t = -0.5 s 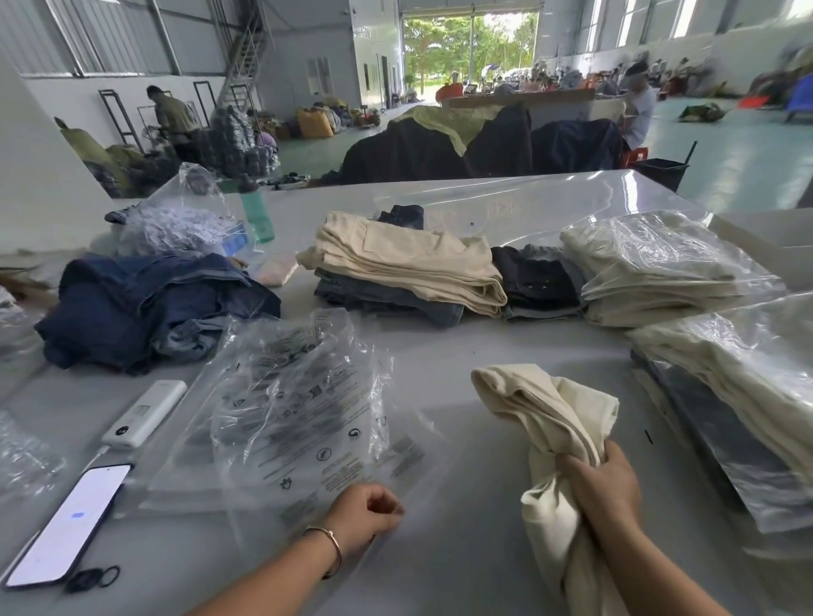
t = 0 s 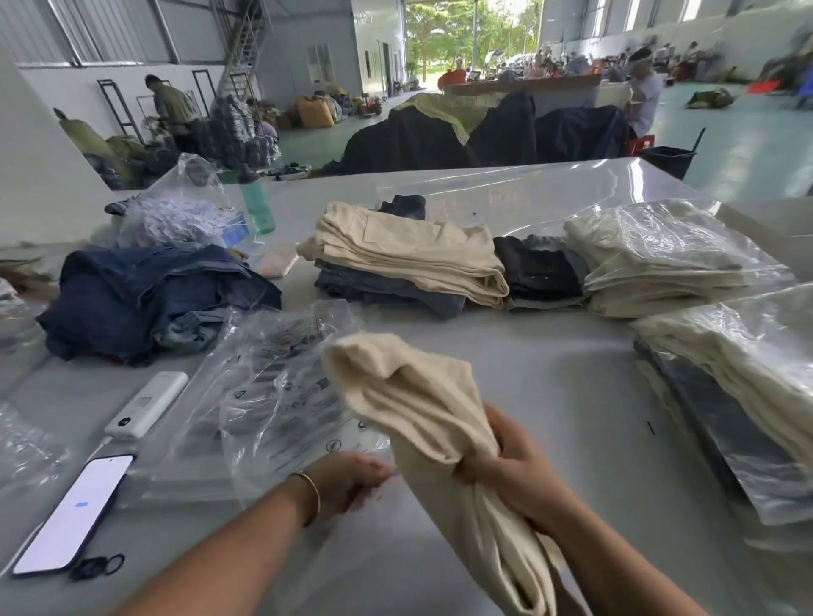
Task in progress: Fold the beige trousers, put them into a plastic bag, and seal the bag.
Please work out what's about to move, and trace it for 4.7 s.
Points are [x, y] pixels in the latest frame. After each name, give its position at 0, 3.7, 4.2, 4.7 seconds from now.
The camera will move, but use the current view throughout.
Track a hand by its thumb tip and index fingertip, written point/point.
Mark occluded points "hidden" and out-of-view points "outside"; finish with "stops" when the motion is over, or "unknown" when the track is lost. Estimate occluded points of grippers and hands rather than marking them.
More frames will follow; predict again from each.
beige trousers: [457, 457] hidden hidden [484, 436]
clear plastic bag: [337, 464] [483, 425] [476, 436] [481, 448]
left hand: [396, 486]/[385, 479] [390, 453]/[386, 441] [390, 463]/[374, 446] [385, 506]/[381, 504]

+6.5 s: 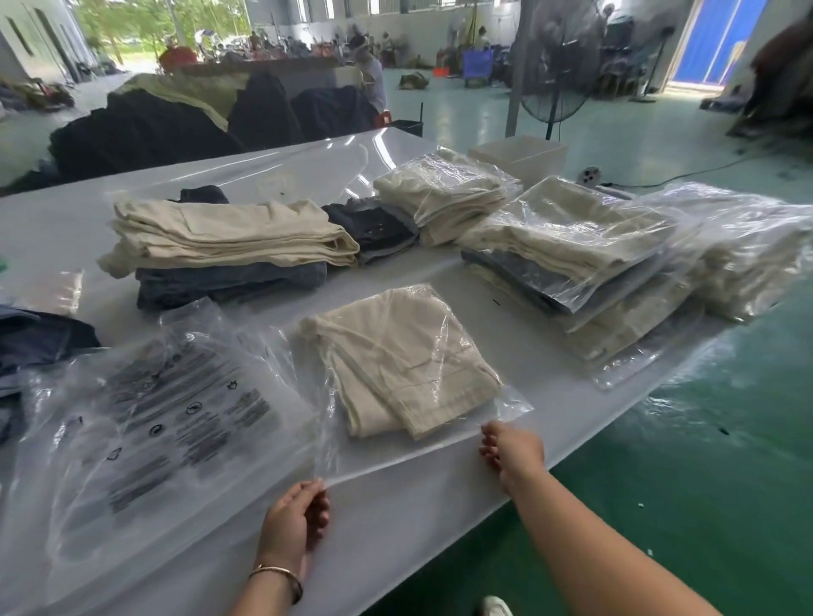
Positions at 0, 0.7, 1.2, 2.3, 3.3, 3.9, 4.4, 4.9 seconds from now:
beige trousers: [400, 359] [410, 359] [492, 246] [568, 190] stops
clear plastic bag: [406, 378] [413, 362] [527, 237] [569, 195] stops
beige trousers: [229, 221] [229, 221] [229, 221] [229, 221] [238, 217] [293, 299] [413, 329] [398, 335]
left hand: [321, 483]/[320, 492] [375, 386]/[354, 416] [453, 262]/[454, 263] [403, 298]/[408, 296] [256, 197]/[255, 202] [398, 400]/[392, 399] [409, 463]/[404, 446] [439, 296]/[423, 279]
right hand: [481, 431]/[480, 437] [467, 369]/[494, 366] [544, 224]/[533, 205] [463, 311]/[454, 301] [321, 238]/[320, 235] unknown

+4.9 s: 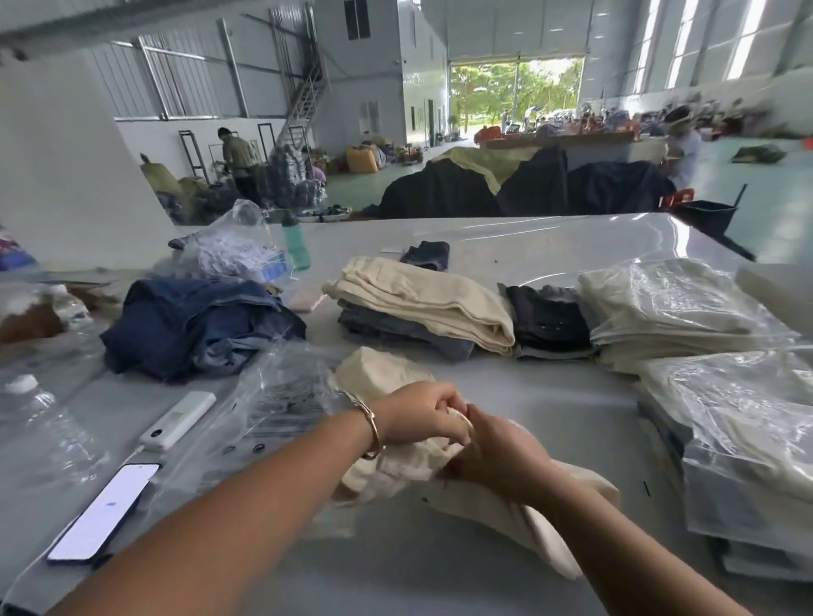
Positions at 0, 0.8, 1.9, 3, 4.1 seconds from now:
beige trousers: [438, 457] [403, 362] [358, 378] [311, 416] [390, 347]
left hand: [470, 446]/[468, 417] [357, 238]/[376, 257] [345, 168]/[388, 240] [177, 357]/[212, 348] [212, 352]/[234, 334]
right hand: [438, 466]/[449, 430] [433, 271]/[426, 285] [329, 226]/[339, 240] [394, 455]/[368, 490] [562, 336]/[537, 319]

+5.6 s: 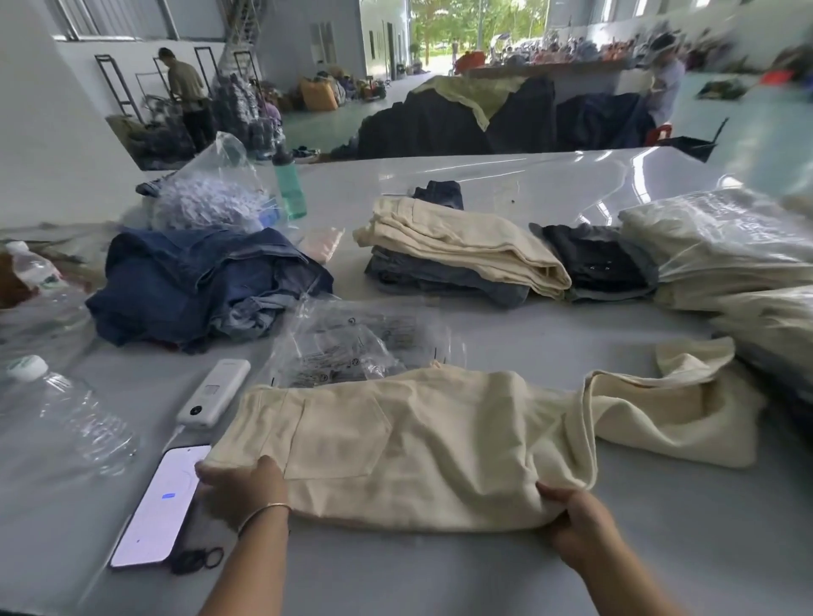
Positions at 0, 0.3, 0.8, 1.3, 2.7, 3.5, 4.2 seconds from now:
beige trousers: [470, 445] [482, 445] [504, 424] [554, 431] [640, 454] [659, 449] [629, 452]
left hand: [262, 466]/[220, 466] [490, 423]/[489, 406] [615, 419]/[587, 401] [705, 496]/[672, 508] [767, 403]/[783, 410] outside outside
right hand: [527, 491]/[523, 472] [562, 489]/[559, 484] [702, 433]/[688, 457] [693, 406]/[689, 396] [807, 407]/[791, 389] [769, 401]/[785, 409] [798, 454]/[795, 428]

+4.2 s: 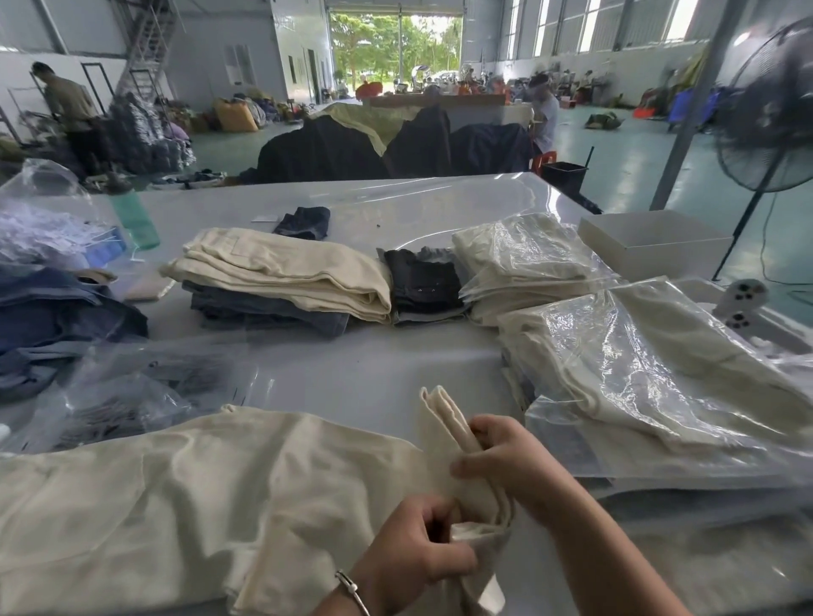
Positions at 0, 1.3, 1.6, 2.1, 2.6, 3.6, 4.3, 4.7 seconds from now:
beige trousers: [273, 502] [470, 492] [432, 500] [366, 511] [256, 505] [256, 512] [245, 506] [249, 517]
left hand: [479, 565]/[468, 546] [662, 340]/[630, 356] [593, 319]/[599, 325] [431, 331]/[446, 340] [282, 440]/[294, 444] [249, 468]/[251, 467] [239, 469]/[241, 464] [240, 473]/[228, 464]
right hand: [452, 475]/[449, 451] [662, 392]/[642, 370] [653, 444]/[651, 414] [430, 474]/[417, 396] [297, 515]/[299, 500] [420, 447]/[437, 413] [396, 445]/[386, 432] [450, 427]/[441, 430]

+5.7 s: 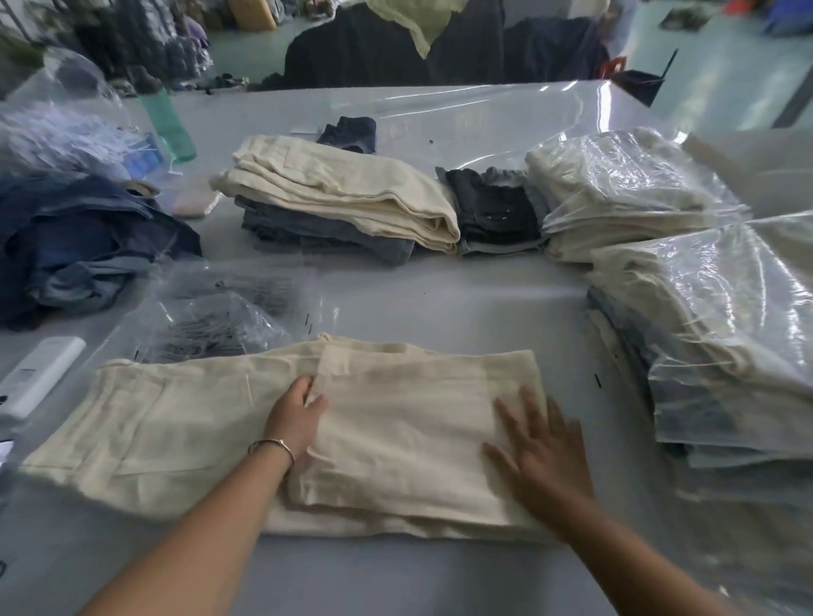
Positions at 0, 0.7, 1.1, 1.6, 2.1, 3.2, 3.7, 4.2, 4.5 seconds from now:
beige trousers: [330, 438] [316, 440] [309, 427] [318, 428] [321, 432] [458, 444] [486, 445] stops
left hand: [325, 396]/[325, 386] [187, 427]/[179, 407] [111, 438]/[42, 449] [65, 452]/[60, 441] [105, 422]/[89, 430] [403, 432]/[399, 391] [367, 419]/[344, 383] [387, 445]/[362, 406] [348, 465]/[339, 429]
right hand: [488, 440]/[500, 394] [294, 478]/[297, 419] [286, 487]/[306, 448] [280, 487]/[289, 425] [287, 482]/[306, 415] [534, 410]/[549, 373] [458, 425]/[467, 379] [437, 400]/[434, 352] [355, 400]/[352, 366]

